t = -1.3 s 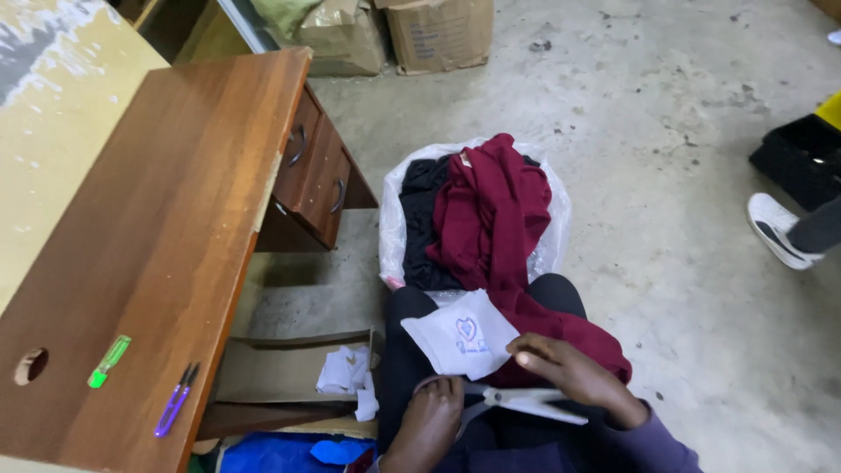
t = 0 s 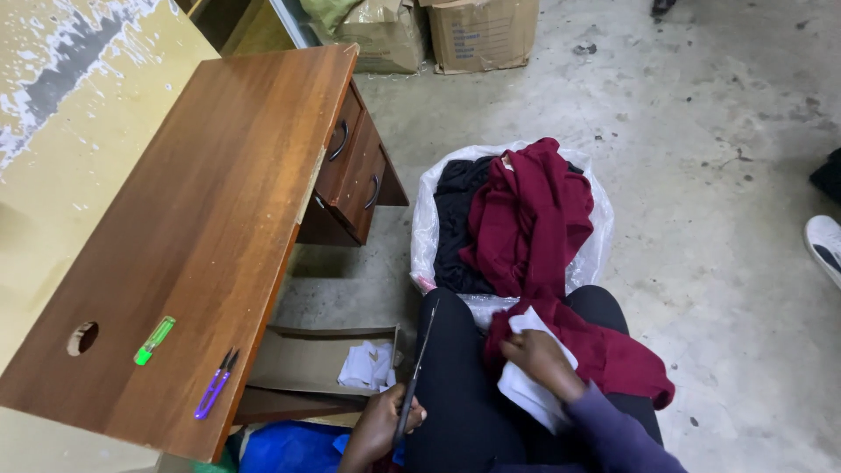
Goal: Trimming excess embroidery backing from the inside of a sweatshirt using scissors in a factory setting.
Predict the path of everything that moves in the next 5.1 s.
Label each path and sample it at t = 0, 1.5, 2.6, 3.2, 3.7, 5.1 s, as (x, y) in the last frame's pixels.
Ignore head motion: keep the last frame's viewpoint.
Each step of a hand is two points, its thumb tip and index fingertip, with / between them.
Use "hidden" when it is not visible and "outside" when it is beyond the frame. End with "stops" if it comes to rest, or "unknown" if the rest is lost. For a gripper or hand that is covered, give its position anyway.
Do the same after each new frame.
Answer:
large black-handled scissors: (415, 373) (504, 424) (523, 404) (494, 401) (487, 416) (514, 412)
maroon sweatshirt: (578, 339) (546, 338) (540, 348) (549, 344) stops
white embroidery backing piece: (536, 372) (565, 370) (550, 397) (563, 403) (577, 405) (578, 406)
left hand: (423, 411)/(417, 415) outside/(475, 472) (492, 453)/(496, 440) (452, 426)/(451, 415) (439, 435)/(445, 422) (474, 442)/(473, 426)
right hand: (507, 344)/(517, 358) (577, 356)/(561, 338) (557, 394)/(553, 394) (570, 384)/(561, 375) (563, 377)/(579, 400) (568, 403)/(563, 408)

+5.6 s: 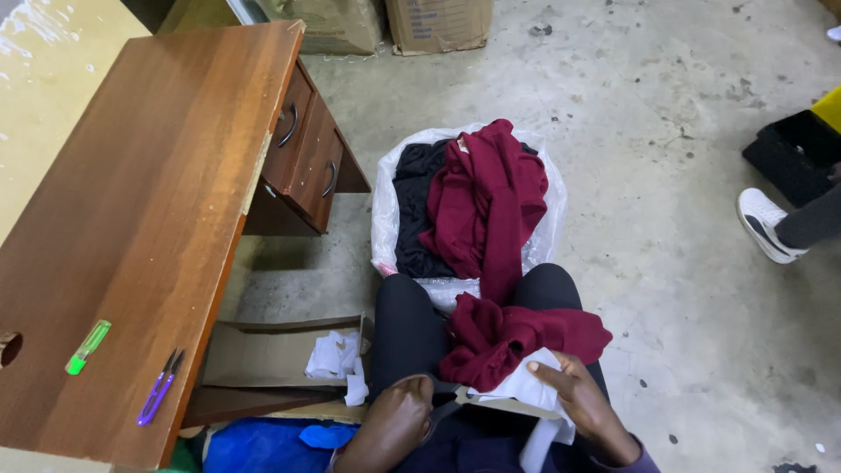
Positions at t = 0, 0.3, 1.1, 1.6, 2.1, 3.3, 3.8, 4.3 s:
large black-handled scissors: (467, 395) (463, 411) (479, 404) (473, 392) (463, 394) (455, 408) (457, 398) (434, 349)
white embroidery backing piece: (534, 392) (547, 391) (521, 401) (522, 404) (528, 405) (513, 399) (482, 437) (466, 403)
left hand: (421, 419)/(425, 403) (422, 439)/(426, 424) (446, 433)/(443, 428) (431, 419)/(432, 403) (418, 418)/(422, 399) (421, 441)/(417, 433) (440, 445)/(425, 450) (471, 398)/(467, 392)
right hand: (530, 363)/(529, 371) (543, 365)/(538, 375) (518, 390)/(523, 400) (516, 385)/(505, 389) (530, 368)/(522, 365) (501, 391)/(525, 409) (468, 426)/(491, 440) (480, 375)/(477, 381)

